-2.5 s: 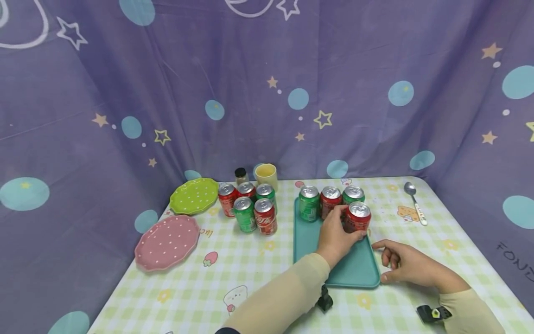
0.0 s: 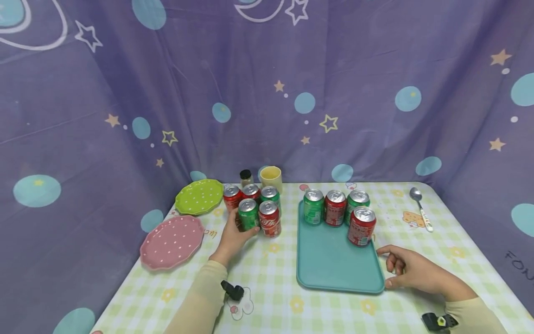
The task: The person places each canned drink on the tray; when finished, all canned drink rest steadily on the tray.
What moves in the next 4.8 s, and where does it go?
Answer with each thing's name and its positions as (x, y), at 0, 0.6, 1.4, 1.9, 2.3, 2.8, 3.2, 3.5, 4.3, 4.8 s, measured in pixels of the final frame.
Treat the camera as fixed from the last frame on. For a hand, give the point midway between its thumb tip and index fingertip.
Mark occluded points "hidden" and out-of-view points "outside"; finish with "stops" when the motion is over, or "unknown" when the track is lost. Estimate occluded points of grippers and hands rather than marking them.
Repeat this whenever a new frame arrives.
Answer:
green soda can: (249, 215) (248, 215) (240, 208) (241, 199) (273, 203) (308, 214) (325, 219) (331, 222) (337, 223) (337, 224)
left hand: (245, 217) (245, 218) (237, 209) (238, 202) (270, 206) (304, 216) (320, 222) (327, 224) stops

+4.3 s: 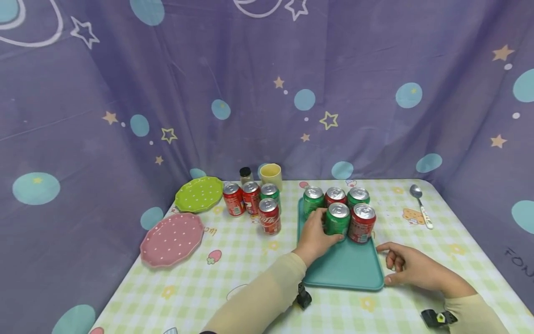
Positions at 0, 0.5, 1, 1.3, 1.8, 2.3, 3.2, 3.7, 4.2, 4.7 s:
red soda can: (270, 217) (270, 217) (270, 217) (270, 217) (270, 217) (269, 217) (269, 216) (269, 215) (268, 213) (287, 216)
left hand: (330, 222) (328, 221) (295, 207) (260, 203) (257, 213) (260, 216) (264, 218) (263, 218) (262, 216) (282, 217)

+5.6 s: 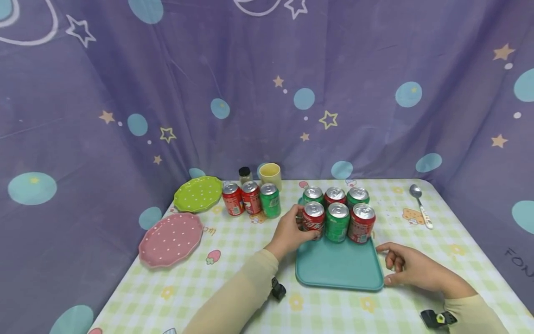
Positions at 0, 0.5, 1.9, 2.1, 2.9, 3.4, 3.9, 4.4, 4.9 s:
red soda can: (233, 199) (233, 199) (233, 199) (233, 199) (231, 198) (222, 195) (250, 198) (301, 216) (334, 233)
left hand: (308, 221) (307, 221) (217, 188) (220, 192) (226, 195) (217, 192) (246, 195) (298, 215) (332, 231)

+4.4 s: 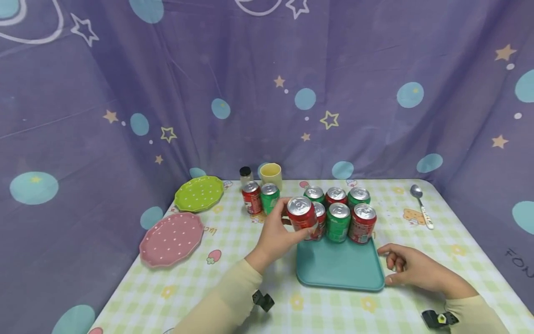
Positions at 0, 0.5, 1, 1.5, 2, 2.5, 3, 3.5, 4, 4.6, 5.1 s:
red soda can: (302, 215) (335, 233) (354, 242) (365, 245) stops
left hand: (299, 214) (333, 231) (351, 240) (361, 243) (364, 241) (362, 240) (361, 239) (357, 237) (305, 197) (240, 181) (240, 193)

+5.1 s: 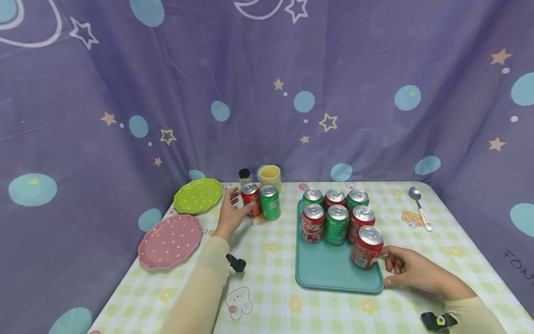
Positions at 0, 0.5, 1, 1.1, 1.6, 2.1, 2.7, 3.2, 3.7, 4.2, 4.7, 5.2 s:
red soda can: (251, 199) (250, 198) (248, 199) (247, 199) (237, 201) (242, 202) (269, 214) (299, 225) (325, 238) (337, 243) stops
left hand: (239, 195) (246, 196) (245, 197) (243, 198) (233, 199) (237, 200) (265, 213) (298, 225) (323, 237) (333, 240) stops

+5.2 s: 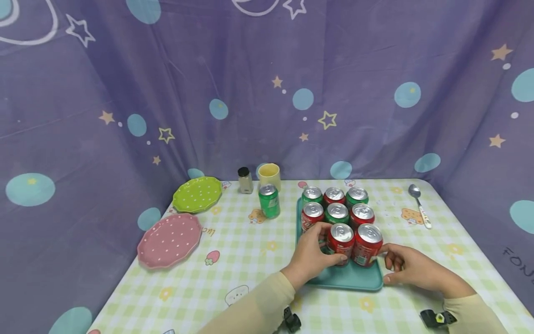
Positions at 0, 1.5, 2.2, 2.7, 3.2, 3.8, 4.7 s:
green soda can: (270, 201) (270, 201) (270, 201) (269, 201) (270, 207) (292, 230) (314, 242)
left hand: (334, 241) (294, 206) (261, 193) (264, 195) (265, 202) (287, 224) (308, 237)

